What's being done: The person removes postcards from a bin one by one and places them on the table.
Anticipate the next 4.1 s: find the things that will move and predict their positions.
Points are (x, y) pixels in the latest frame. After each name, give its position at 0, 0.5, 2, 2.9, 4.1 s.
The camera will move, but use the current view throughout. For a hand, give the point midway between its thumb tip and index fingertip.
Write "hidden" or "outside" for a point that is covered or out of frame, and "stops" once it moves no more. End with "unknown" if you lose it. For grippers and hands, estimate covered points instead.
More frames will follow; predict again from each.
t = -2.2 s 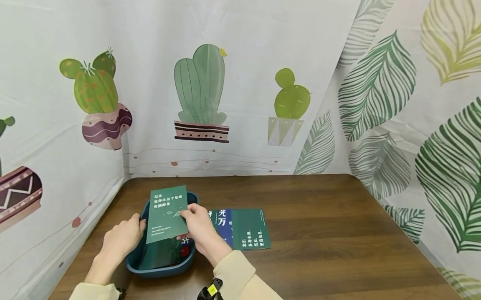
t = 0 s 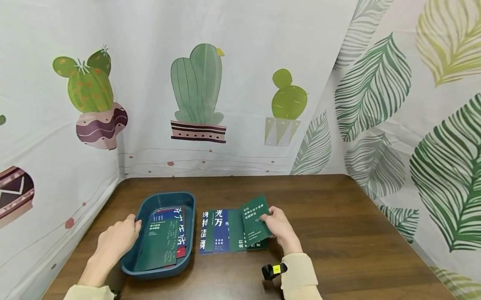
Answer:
right hand: (257, 215) (256, 218) (260, 225) (256, 218) (213, 201)

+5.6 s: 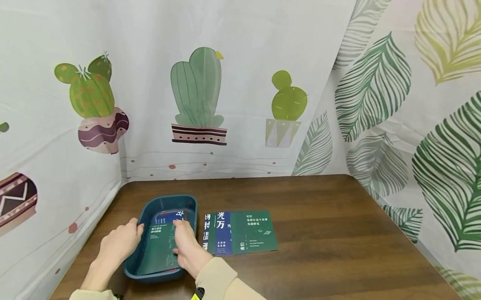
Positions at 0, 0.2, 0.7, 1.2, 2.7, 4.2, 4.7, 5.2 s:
green postcard with outlined characters: (161, 247) (159, 248) (155, 243) (154, 240) (171, 212) (249, 211) (269, 221) (266, 228)
right hand: (171, 221) (172, 222) (157, 232) (154, 233) (171, 216) (252, 207) (270, 210) (269, 213)

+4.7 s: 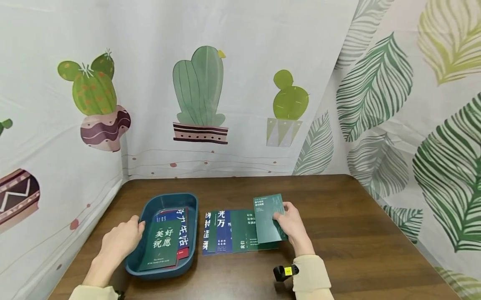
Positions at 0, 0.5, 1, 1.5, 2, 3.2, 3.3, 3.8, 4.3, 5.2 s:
green postcard with outlined characters: (270, 219) (266, 226) (267, 229) stops
right hand: (270, 209) (269, 212) (269, 213) (270, 215) (267, 215) (247, 202) (242, 200) (196, 195) (168, 206) (171, 219)

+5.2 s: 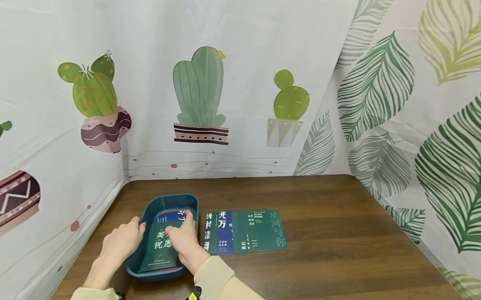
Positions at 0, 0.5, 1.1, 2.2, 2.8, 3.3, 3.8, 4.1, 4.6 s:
green postcard with four large white characters: (162, 245) (161, 246) (161, 246) (157, 234) (174, 217) (195, 205) (230, 203) (253, 205) (275, 215)
right hand: (171, 220) (175, 221) (172, 222) (165, 225) (185, 208) (202, 197) (231, 195) (253, 197) (274, 205)

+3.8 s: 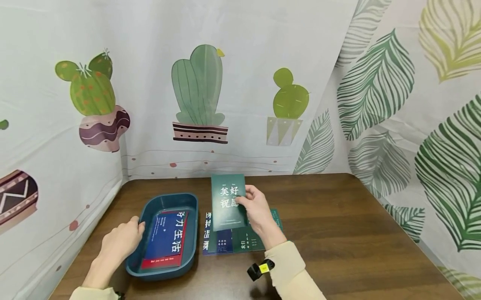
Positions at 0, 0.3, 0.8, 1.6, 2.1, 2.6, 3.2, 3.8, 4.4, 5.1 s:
green postcard with four large white characters: (229, 203) (252, 204) (275, 214) (275, 225) (276, 228) stops
right hand: (231, 194) (252, 196) (273, 204) (276, 216) (277, 219) (276, 218) (264, 212) (250, 209) (201, 210) (166, 217)

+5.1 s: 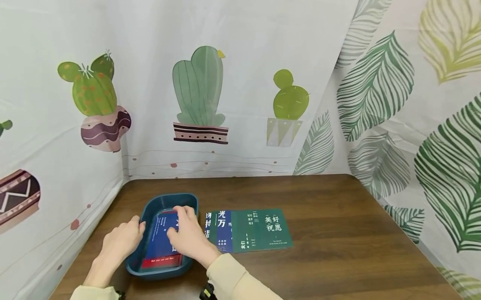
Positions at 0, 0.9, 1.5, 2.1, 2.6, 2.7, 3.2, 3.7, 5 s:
blue postcard with large white characters: (163, 236) (160, 233) (160, 230) (160, 224) (165, 224) (167, 224) (195, 214) (223, 211) (278, 217)
right hand: (166, 217) (168, 219) (164, 224) (164, 220) (173, 215) (175, 215) (201, 211) (228, 210) (281, 216)

